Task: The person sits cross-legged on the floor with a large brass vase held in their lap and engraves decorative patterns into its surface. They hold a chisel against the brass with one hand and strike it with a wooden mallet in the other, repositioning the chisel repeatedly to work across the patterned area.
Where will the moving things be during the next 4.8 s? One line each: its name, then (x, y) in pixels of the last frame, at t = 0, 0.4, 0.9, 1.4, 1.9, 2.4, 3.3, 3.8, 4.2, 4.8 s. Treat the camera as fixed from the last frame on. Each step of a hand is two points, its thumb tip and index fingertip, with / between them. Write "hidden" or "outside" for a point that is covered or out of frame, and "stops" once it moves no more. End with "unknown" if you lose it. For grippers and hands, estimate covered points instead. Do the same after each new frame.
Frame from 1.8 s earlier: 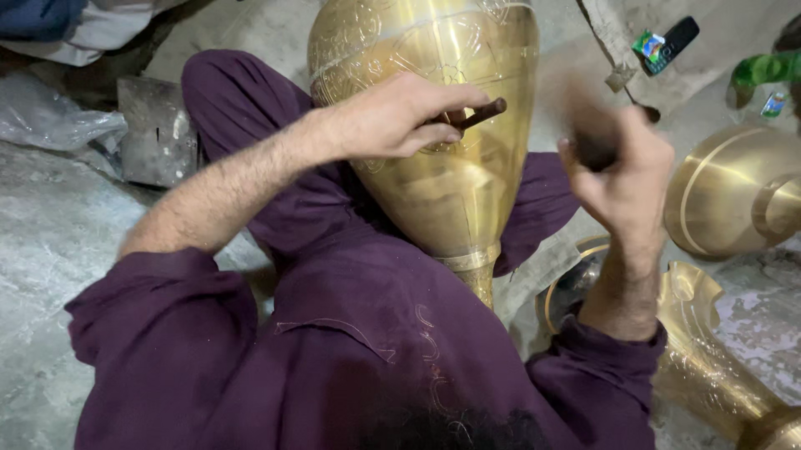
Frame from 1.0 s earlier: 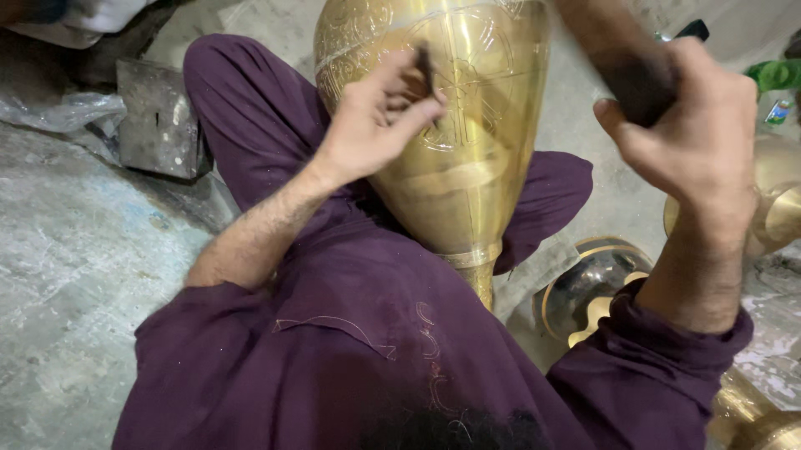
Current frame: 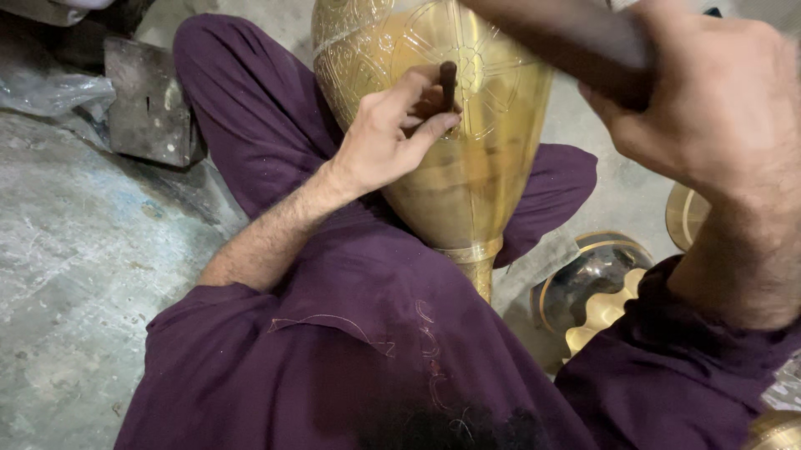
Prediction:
wooden mallet: (582, 44) (577, 21) (550, 57) (569, 139) (593, 92) (583, 81) (617, 54) (629, 72) (610, 177) (609, 169)
dark metal chisel: (448, 90) (462, 86) (447, 83) (501, 97) (493, 90) (485, 92) (472, 84) (494, 103) (511, 142) (497, 124)
left hand: (450, 119)/(447, 75) (453, 115)/(457, 76) (448, 109)/(455, 59) (473, 116)/(518, 78) (468, 114)/(496, 74) (463, 113)/(503, 71) (451, 110)/(476, 67) (474, 126)/(506, 86) (474, 154)/(524, 145) (465, 140)/(512, 120)
right hand: (605, 80)/(634, 33) (596, 68)/(619, 19) (589, 99)/(612, 64) (562, 177)/(588, 159) (604, 131)/(649, 111) (603, 110)/(631, 83) (607, 99)/(648, 68) (602, 127)/(642, 106) (565, 186)/(592, 183) (568, 175)/(591, 169)

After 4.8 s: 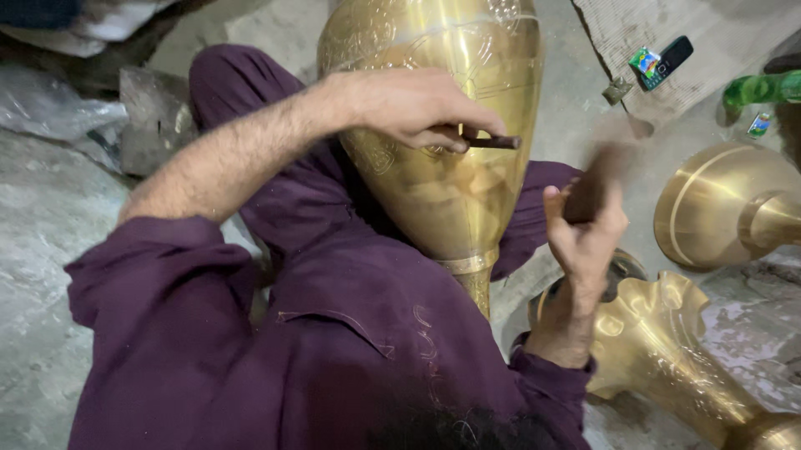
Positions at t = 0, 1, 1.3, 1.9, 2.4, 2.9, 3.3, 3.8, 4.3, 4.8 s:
wooden mallet: (596, 183) (545, 131) (529, 120) (449, 73) (542, 90) (547, 153) (572, 226) (528, 168) (588, 118) (525, 106)
dark metal chisel: (488, 143) (470, 126) (410, 120) (409, 121) (448, 110) (470, 129) (478, 177) (460, 123) (458, 127) (428, 130)
left hand: (459, 158)/(502, 139) (447, 144)/(476, 107) (422, 139)/(417, 109) (419, 137)/(412, 115) (436, 132)/(450, 96) (452, 149)/(488, 119) (449, 176)/(492, 180) (444, 149)/(469, 110) (443, 149)/(467, 109) (430, 150)/(432, 124)
right hand: (557, 189)/(579, 183) (554, 168)/(575, 140) (550, 145)/(561, 124) (519, 64)/(533, 38) (572, 125)/(584, 91) (530, 188)/(550, 168) (531, 203)/(554, 197) (542, 206)/(553, 176) (575, 151)/(605, 125) (566, 112)/(578, 82)

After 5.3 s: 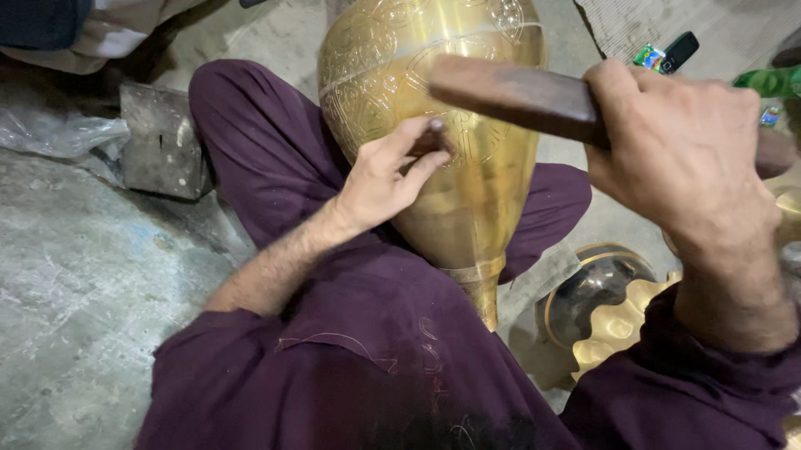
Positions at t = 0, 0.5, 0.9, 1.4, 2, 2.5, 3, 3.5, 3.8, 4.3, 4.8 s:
wooden mallet: (557, 106) (560, 110) (572, 165) (593, 213) (536, 142) (603, 95) (621, 103) (545, 98) (562, 63) (534, 66) (524, 49)
dark metal chisel: (439, 138) (447, 130) (474, 141) (483, 177) (478, 109) (483, 112) (483, 119) (459, 116) (446, 109) (451, 99) (448, 99)
left hand: (441, 158)/(439, 122) (440, 155)/(448, 111) (456, 163)/(486, 128) (446, 170)/(503, 172) (464, 136)/(492, 95) (466, 138)/(496, 96) (464, 143)/(497, 100) (450, 138)/(464, 97) (439, 139)/(447, 96) (448, 130)/(453, 82) (444, 128)/(450, 82)
right hand: (597, 116)/(610, 104) (594, 133)/(606, 100) (584, 178)/(592, 147) (550, 198)/(569, 195) (556, 175)/(570, 153) (581, 134)/(606, 112) (571, 141)/(596, 119) (569, 115)/(595, 91) (578, 105)/(597, 76) (563, 91)/(580, 67) (550, 79)/(571, 37)

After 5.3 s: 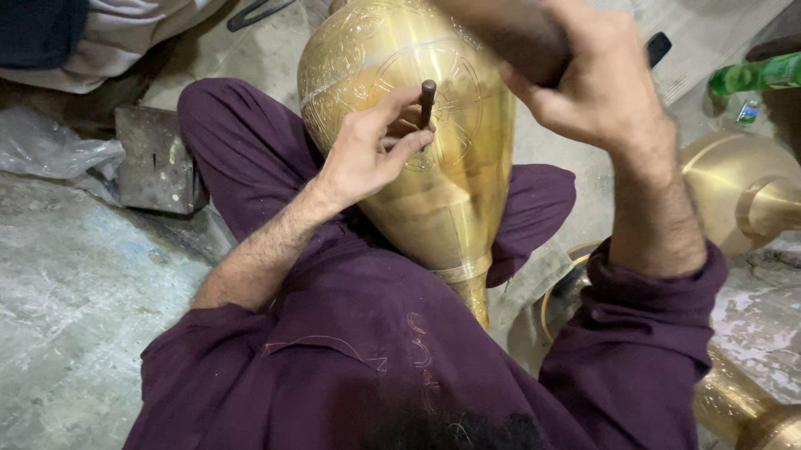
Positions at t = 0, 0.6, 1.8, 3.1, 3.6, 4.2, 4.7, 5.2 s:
wooden mallet: (513, 31) (620, 44) (554, 49) (616, 113) (553, 110) (557, 91) (603, 126) (580, 135)
dark metal chisel: (425, 108) (429, 105) (434, 117) (403, 104) (420, 134) (441, 141) (465, 151) (439, 142)
left hand: (425, 136)/(424, 96) (428, 135)/(428, 84) (428, 142)/(435, 101) (408, 135)/(413, 89) (422, 159)/(420, 112) (431, 161)/(446, 119) (443, 171)/(477, 137) (426, 162)/(441, 122)
right hand: (518, 74)/(528, 29) (568, 56)/(598, 45) (537, 86)/(551, 55) (550, 172)/(580, 144) (559, 155)/(585, 144) (583, 132)/(610, 108) (567, 181)/(589, 164) (588, 172)/(612, 147)

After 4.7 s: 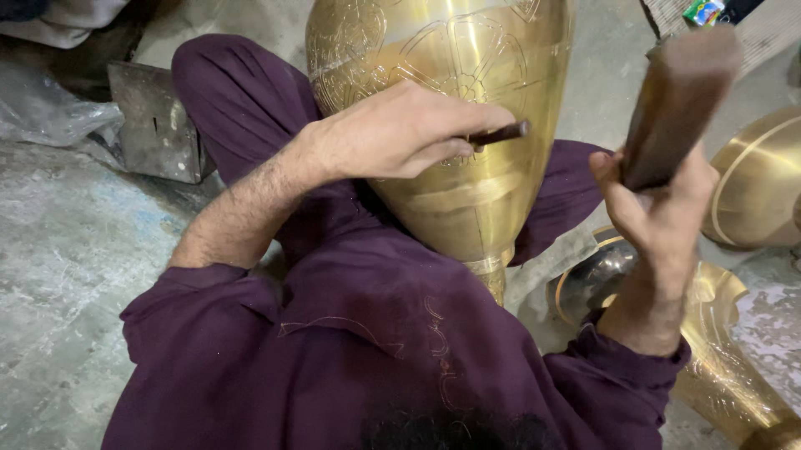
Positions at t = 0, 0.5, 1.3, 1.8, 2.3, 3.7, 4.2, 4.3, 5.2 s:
wooden mallet: (670, 115) (639, 125) (633, 177) (584, 168) (580, 189) (527, 271) stops
dark metal chisel: (497, 135) (467, 122) (419, 91) (509, 121) (517, 160) (473, 171) (466, 183) (487, 206) (605, 237)
dark metal chisel: hidden hidden hidden hidden hidden (575, 233) (518, 198) (515, 203) (488, 212)
left hand: (468, 155)/(513, 120) (450, 142)/(472, 99) (425, 124)/(425, 72) (482, 144)/(519, 104) (479, 172)/(534, 152) (453, 210)/(468, 196) (451, 224)/(465, 207) (458, 234)/(474, 224) (478, 240)/(490, 221)
right hand: (610, 165)/(639, 147) (636, 155)/(672, 129) (563, 190)/(579, 176) (537, 195)/(574, 172) (553, 216)/(599, 186) (565, 235)/(580, 230) (505, 214)/(510, 186) (505, 216)/(506, 191) (594, 234)/(596, 230)

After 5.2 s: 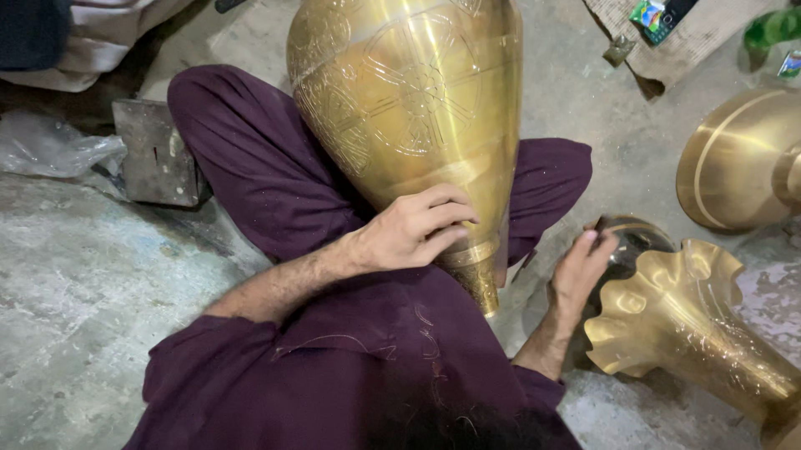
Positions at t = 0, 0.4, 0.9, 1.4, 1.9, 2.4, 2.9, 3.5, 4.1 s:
wooden mallet: (503, 256) (508, 256) (511, 257) (521, 247) (562, 194) (527, 183) (579, 181) (541, 102) (455, 52)
dark metal chisel: (471, 205) (457, 209) (386, 105) (396, 93) (438, 106) (463, 137) (473, 144) (447, 120) (401, 125)
left hand: (465, 235)/(474, 215) (446, 209)/(448, 189) (391, 131)/(388, 97) (402, 121)/(407, 79) (427, 135)/(441, 80) (441, 151)/(477, 123) (442, 158)/(485, 134) (433, 140)/(447, 100) (419, 142)/(403, 115)
right hand: (584, 231)/(587, 228) (471, 221)/(462, 200) (507, 212)/(521, 202) (531, 205)/(525, 197) (534, 228)/(554, 199) (520, 223)/(554, 177) (560, 217)/(627, 175) (593, 141)/(611, 71) (565, 74)/(489, 22)

